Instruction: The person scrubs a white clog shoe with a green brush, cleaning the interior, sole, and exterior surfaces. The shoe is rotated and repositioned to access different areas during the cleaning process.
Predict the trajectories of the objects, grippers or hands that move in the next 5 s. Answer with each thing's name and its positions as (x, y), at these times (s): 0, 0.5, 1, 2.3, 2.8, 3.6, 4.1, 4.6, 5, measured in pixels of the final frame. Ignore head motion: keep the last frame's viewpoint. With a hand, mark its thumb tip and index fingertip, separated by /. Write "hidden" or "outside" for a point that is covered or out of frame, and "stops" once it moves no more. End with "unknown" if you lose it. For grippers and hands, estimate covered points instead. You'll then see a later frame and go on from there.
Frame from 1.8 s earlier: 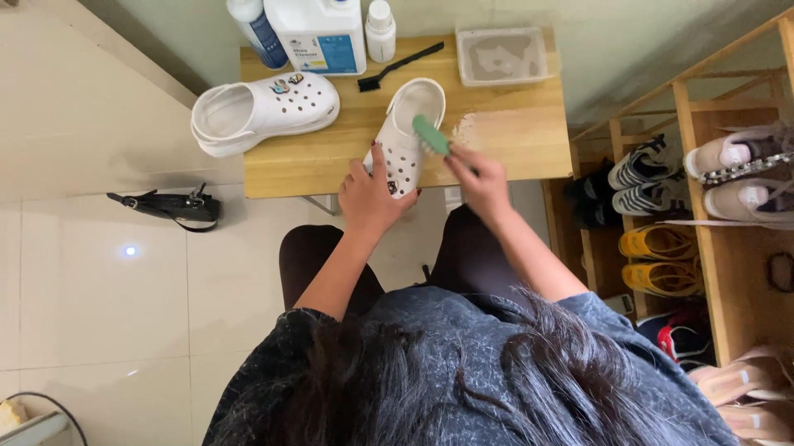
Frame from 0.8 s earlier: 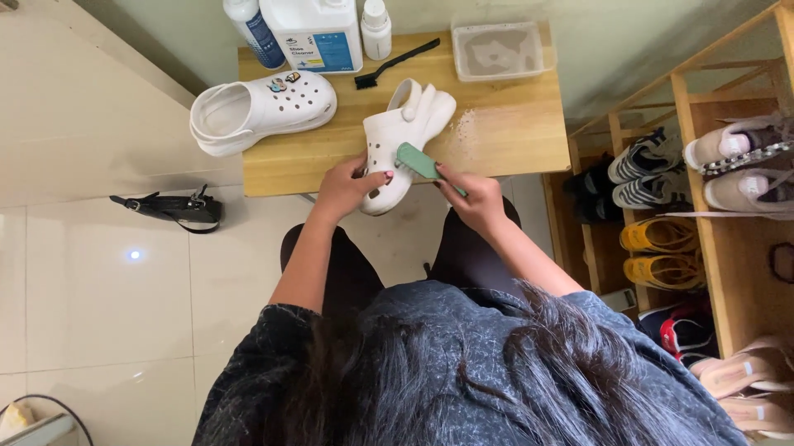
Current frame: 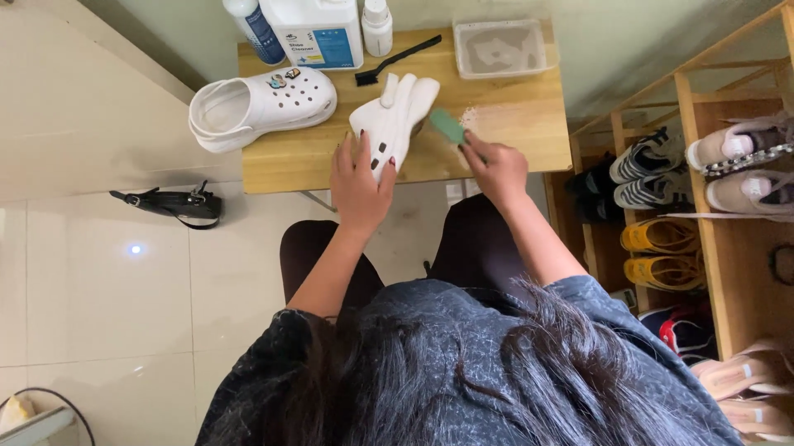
white clog shoe: (390, 128) (412, 138) (411, 142) (419, 141) (424, 142) (425, 142) (429, 143) (408, 147) (409, 151)
green scrub brush: (450, 129) (439, 139) (419, 139) (492, 120) (496, 126) (454, 159) (494, 132) (495, 150) (488, 147)
left hand: (386, 162)/(364, 133) (413, 181)/(395, 147) (413, 181)/(393, 168) (401, 182)/(386, 155) (393, 167)/(387, 156) (388, 155)/(389, 154) (395, 166)/(394, 162) (386, 178)/(390, 157) (391, 184)/(391, 150)
right hand: (465, 148)/(465, 134) (457, 160)/(455, 148) (441, 160)/(440, 148) (505, 137)/(504, 124) (510, 145)/(511, 133) (473, 180)/(472, 175) (506, 156)/(509, 146) (508, 169)/(509, 158) (495, 175)/(497, 160)

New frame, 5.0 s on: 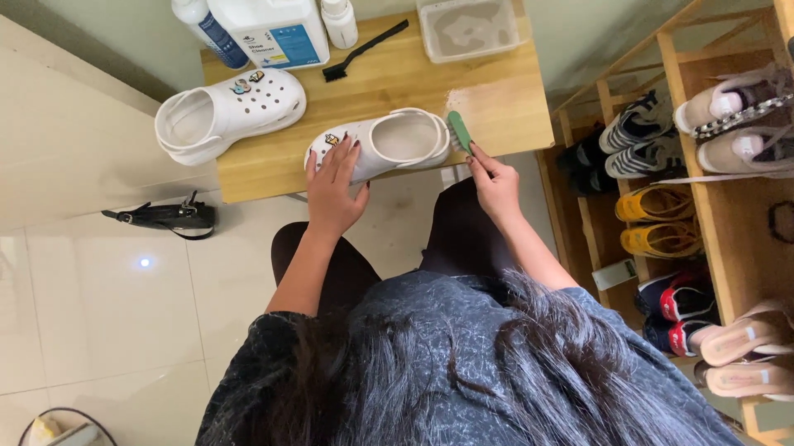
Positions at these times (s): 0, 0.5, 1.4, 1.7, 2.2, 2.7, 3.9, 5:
green scrub brush: (460, 133) (450, 130) (454, 133) (456, 136) (457, 138) (448, 124) (453, 127) (475, 120)
left hand: (364, 181)/(358, 147) (378, 163)/(371, 150) (377, 162)/(373, 150) (396, 169)/(392, 137) (416, 159)/(418, 128) (390, 155)/(381, 116) (399, 183)/(392, 170) (424, 143)/(393, 79)
right hand: (471, 161)/(471, 145) (460, 160)/(458, 142) (469, 155)/(463, 143) (473, 159)/(465, 145) (471, 162)/(465, 151) (465, 151)/(458, 136) (468, 153)/(464, 142) (487, 147)/(484, 132)

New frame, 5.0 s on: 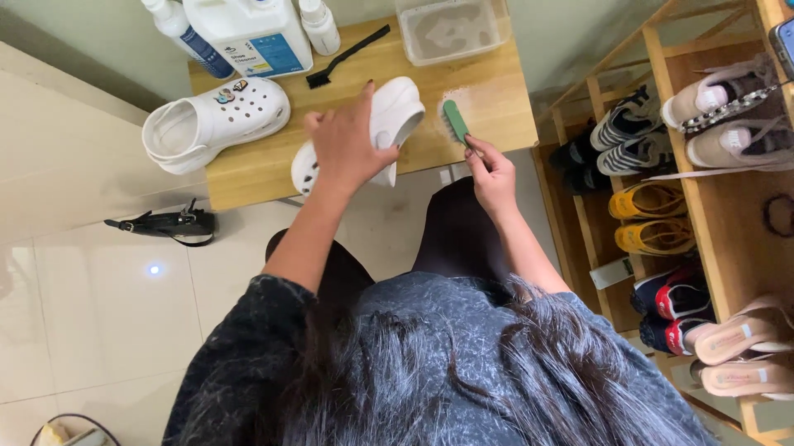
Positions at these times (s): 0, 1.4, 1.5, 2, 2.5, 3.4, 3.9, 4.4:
white clog shoe: (363, 136) (359, 151) (360, 154) (363, 151) stops
green scrub brush: (455, 123) (373, 127) (399, 105) (375, 122) (404, 91) (393, 105) (407, 92) (425, 99)
left hand: (404, 146)/(371, 84) (332, 138)/(314, 102) stops
right hand: (469, 148)/(465, 134) (398, 149)/(386, 139) (419, 130)/(411, 119) (399, 143)/(389, 135) (420, 120)/(412, 106) (416, 133)/(409, 127) (424, 123)/(418, 114) (440, 124)/(433, 112)

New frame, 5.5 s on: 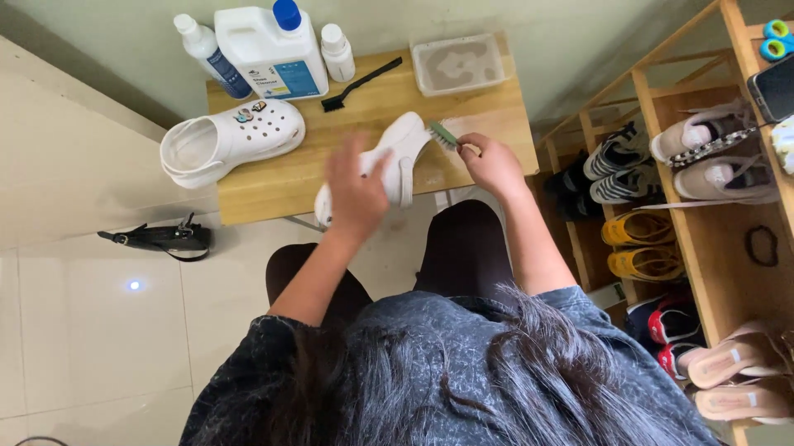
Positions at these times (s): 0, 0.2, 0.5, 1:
green scrub brush: (444, 136) (451, 149) (459, 152) (459, 148)
left hand: (375, 164)/(391, 149) (403, 201)/(420, 194) (400, 175)/(405, 134) (364, 163)/(373, 166)
right hand: (461, 151)/(456, 144) (467, 162)/(461, 155) (474, 168)/(470, 159) (476, 167)/(470, 159)

